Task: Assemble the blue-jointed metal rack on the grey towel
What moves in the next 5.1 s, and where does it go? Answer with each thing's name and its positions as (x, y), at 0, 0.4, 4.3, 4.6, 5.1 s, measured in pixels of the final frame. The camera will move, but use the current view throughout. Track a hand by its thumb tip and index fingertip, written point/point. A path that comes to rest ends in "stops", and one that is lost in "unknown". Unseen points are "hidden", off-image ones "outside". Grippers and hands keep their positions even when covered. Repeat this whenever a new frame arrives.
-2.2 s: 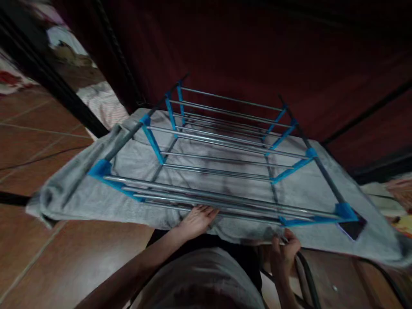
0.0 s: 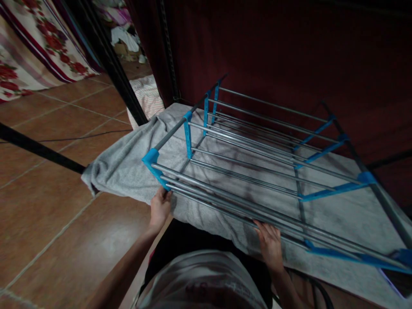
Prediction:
metal rack with blue joints: (250, 174) (250, 175) (243, 159) (243, 159) (243, 163)
thin metal rod: (235, 215) (236, 216) (225, 205) stops
left hand: (171, 192)/(173, 188) (171, 193)/(173, 189) (145, 177)/(145, 175) (168, 154)/(167, 154) (189, 156)/(187, 156)
right hand: (257, 231)/(253, 222) (257, 231)/(253, 223) (301, 252)/(301, 254) (264, 203)/(258, 194) (237, 175)/(236, 178)

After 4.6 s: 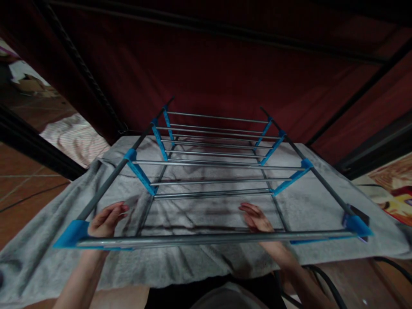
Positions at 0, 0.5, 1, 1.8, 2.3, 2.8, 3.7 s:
thin metal rod: (214, 194) (214, 197) (224, 199) (211, 205) (210, 218) stops
left hand: (123, 208)/(123, 206) (155, 196)/(153, 196) (154, 196)/(153, 195) (154, 196)/(154, 194) (153, 197)/(154, 194) (155, 197)/(154, 194) (157, 196)/(156, 195)
right hand: (247, 218)/(239, 210) (215, 195)/(214, 199) (217, 201)/(212, 198) (216, 201)/(211, 200) (212, 219)/(211, 219) (195, 198)/(193, 197) (195, 198)/(192, 196)

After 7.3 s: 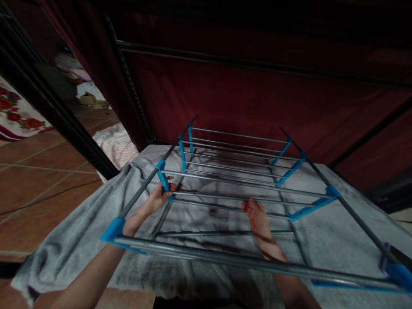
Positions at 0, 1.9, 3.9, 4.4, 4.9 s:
thin metal rod: (233, 198) (231, 197) (242, 197) (242, 194) (243, 193)
left hand: (173, 192)/(171, 180) (173, 193)/(172, 190) (181, 186)/(181, 186) (183, 180)/(180, 186) unknown
right hand: (251, 199)/(247, 204) (239, 203)/(240, 201) (195, 195)/(181, 186) (197, 194)/(183, 185) (197, 194)/(184, 185)

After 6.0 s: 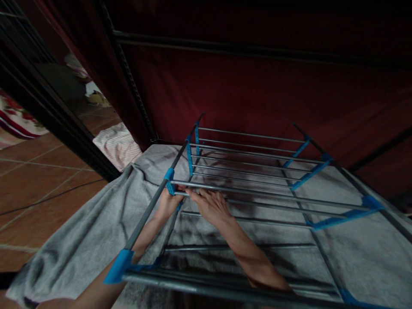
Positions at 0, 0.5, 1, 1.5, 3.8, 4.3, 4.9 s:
metal rack with blue joints: (246, 200) (247, 200) (246, 200) (245, 199) (243, 199) (240, 192) (244, 190)
left hand: (186, 192)/(184, 192) (186, 191)/(184, 193) (186, 191)/(184, 192) (184, 194)/(183, 194) (185, 202)/(180, 195) (179, 213)/(176, 208) (181, 206)/(178, 205)
right hand: (199, 201)/(187, 191) (200, 202)/(187, 191) (199, 201)/(186, 191) (196, 200)/(187, 192) (229, 227)/(216, 218) (241, 223)/(236, 217) (238, 216)/(235, 215)

